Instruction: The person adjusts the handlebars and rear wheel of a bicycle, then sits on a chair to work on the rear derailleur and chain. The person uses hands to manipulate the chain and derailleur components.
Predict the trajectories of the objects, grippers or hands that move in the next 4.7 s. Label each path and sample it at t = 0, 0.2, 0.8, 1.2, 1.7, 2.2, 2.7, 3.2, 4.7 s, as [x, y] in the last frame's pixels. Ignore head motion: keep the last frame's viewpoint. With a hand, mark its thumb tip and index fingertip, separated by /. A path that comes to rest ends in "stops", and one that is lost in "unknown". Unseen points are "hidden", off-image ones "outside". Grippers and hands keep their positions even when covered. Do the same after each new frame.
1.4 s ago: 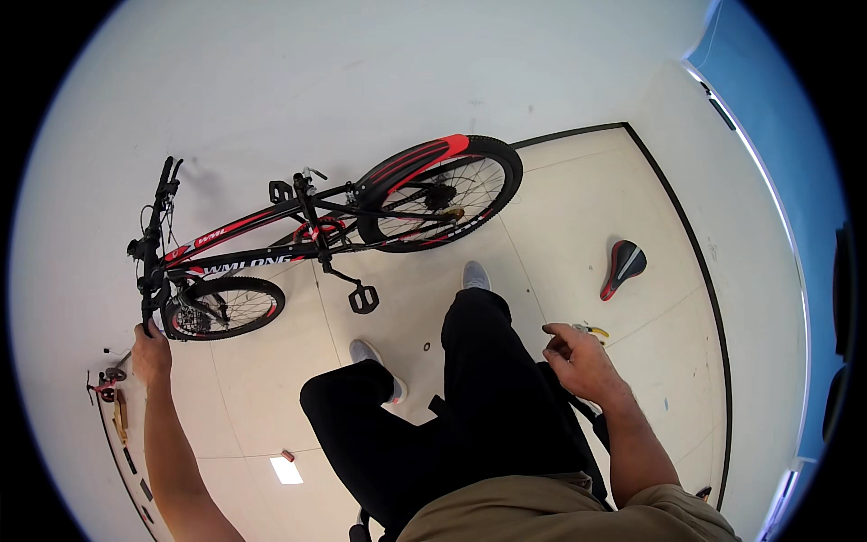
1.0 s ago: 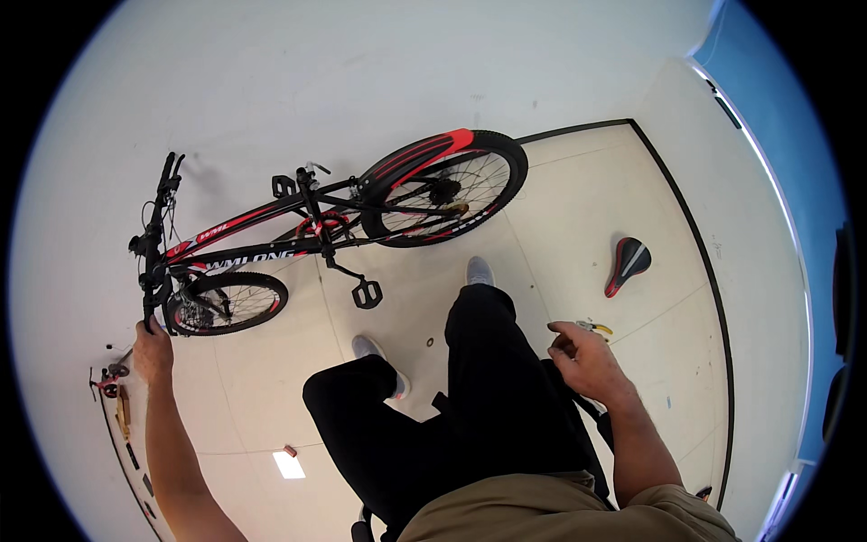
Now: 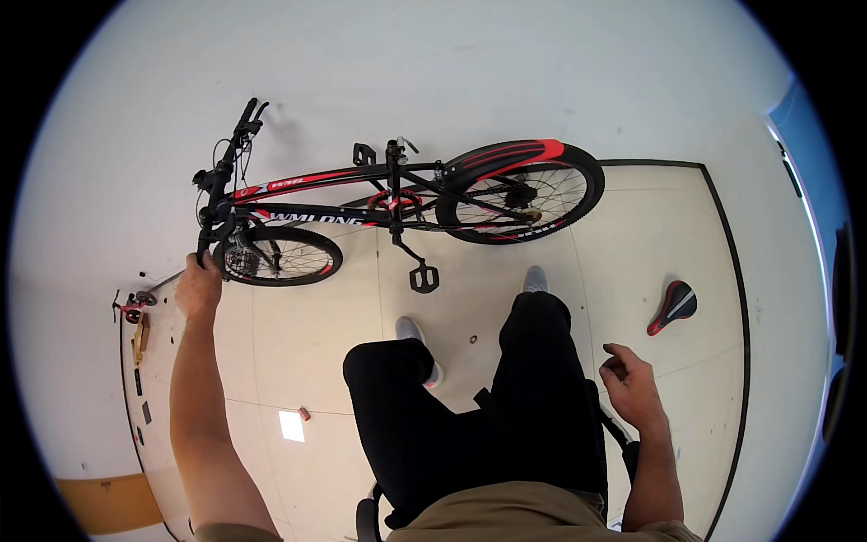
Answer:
black and red bicycle: [394, 201] [396, 198] [398, 200] [399, 201] [398, 201] [400, 200] [402, 201] [396, 204] [367, 218]
left hand: [207, 252]/[198, 262] [208, 250]/[199, 261] [210, 248]/[201, 258] [211, 250]/[202, 258] [210, 250]/[200, 259] [212, 249]/[202, 258] [214, 245]/[205, 256] [209, 253]/[200, 262] [199, 274]/[189, 269]

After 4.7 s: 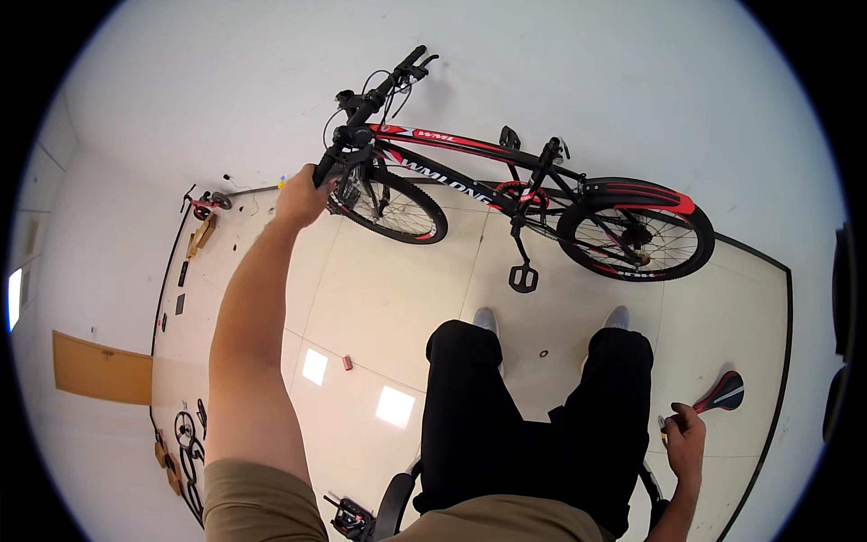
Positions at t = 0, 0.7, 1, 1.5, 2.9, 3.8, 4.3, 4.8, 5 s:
black and red bicycle: [522, 196] [533, 193] [533, 193] [533, 189] [531, 193] [531, 193] [550, 193] [538, 190] [540, 193]
left hand: [332, 183]/[322, 174] [334, 188]/[329, 177] [334, 191]/[328, 180] [335, 189]/[330, 177] [333, 191]/[328, 185] [330, 192]/[330, 187] [347, 188]/[345, 183] [332, 192]/[329, 183] [335, 193]/[332, 184]

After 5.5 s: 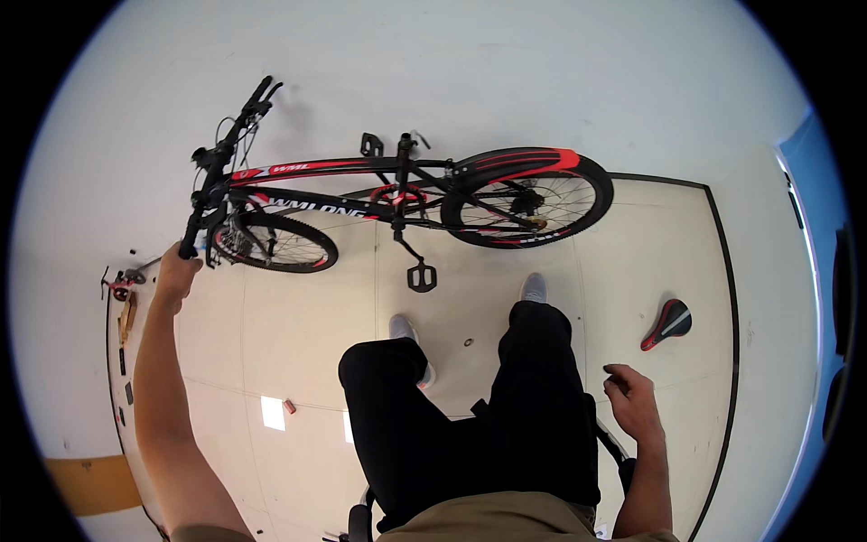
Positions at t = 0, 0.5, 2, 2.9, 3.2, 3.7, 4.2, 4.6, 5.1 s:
black and red bicycle: [400, 196] [383, 199] [366, 197] [384, 199] [383, 200] [366, 196] [384, 195] [384, 200] [382, 208]
left hand: [197, 262]/[194, 257] [191, 269]/[189, 261] [176, 281]/[174, 273] [186, 277]/[183, 271] [180, 279]/[176, 270] [183, 294]/[179, 287] [192, 286]/[191, 277] [190, 288]/[187, 282] [181, 297]/[178, 296]
right hand: [609, 384]/[608, 372] [605, 374]/[607, 369] [602, 361]/[603, 348] [601, 367]/[603, 350] [597, 326]/[600, 297] [589, 205]/[594, 166] [562, 179]/[547, 143] [570, 183]/[568, 152] [557, 168]/[554, 165]

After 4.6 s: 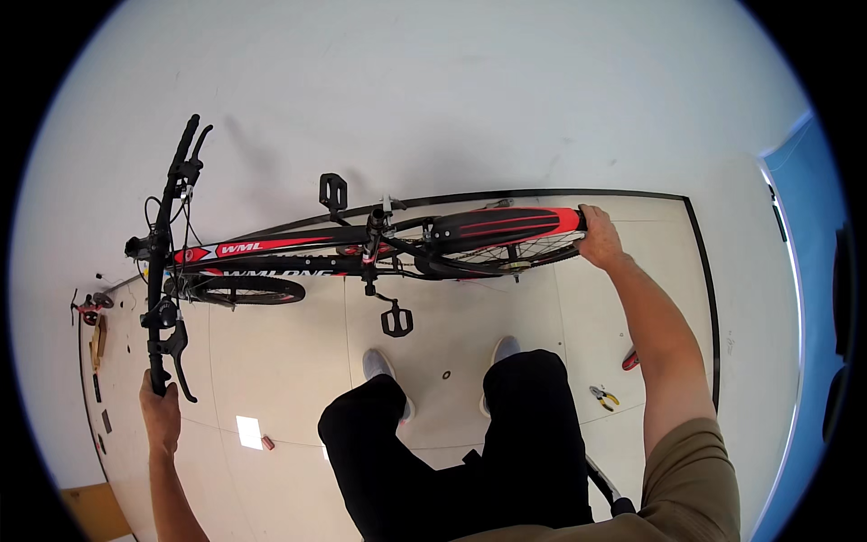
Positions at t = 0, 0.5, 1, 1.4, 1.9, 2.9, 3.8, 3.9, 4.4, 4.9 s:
left hand: [171, 387]/[166, 381] [164, 397]/[161, 397] [168, 393]/[161, 390] [171, 391]/[152, 385] [173, 385]/[145, 382] [487, 345]/[461, 324] [479, 355]/[476, 341] [479, 360]/[476, 346] [496, 364]/[490, 349] [505, 357]/[503, 345]
right hand: [579, 240]/[582, 203] [567, 221]/[564, 215] [560, 221]/[562, 218] [567, 230]/[563, 224] [570, 238]/[567, 223] [605, 238]/[604, 213] [683, 329]/[679, 309] [691, 341]/[687, 317] [681, 344]/[677, 321] [689, 343]/[686, 321]

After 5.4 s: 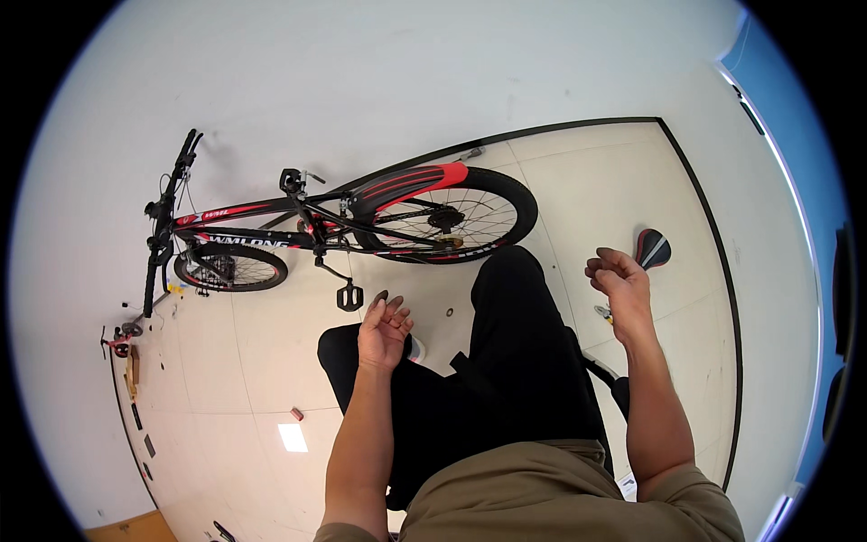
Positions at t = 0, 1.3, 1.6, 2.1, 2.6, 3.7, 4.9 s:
left hand: [381, 301]/[387, 293] [387, 288]/[398, 277] [398, 294]/[411, 289] [427, 291]/[439, 299] [462, 242]/[473, 244] [531, 147]/[530, 157] [471, 233]/[470, 238]
right hand: [603, 275]/[599, 252] [598, 286]/[598, 272] [600, 347]/[601, 334] [631, 372]/[628, 364] [660, 268]/[656, 266] [537, 125]/[531, 129] [434, 232]/[436, 235]

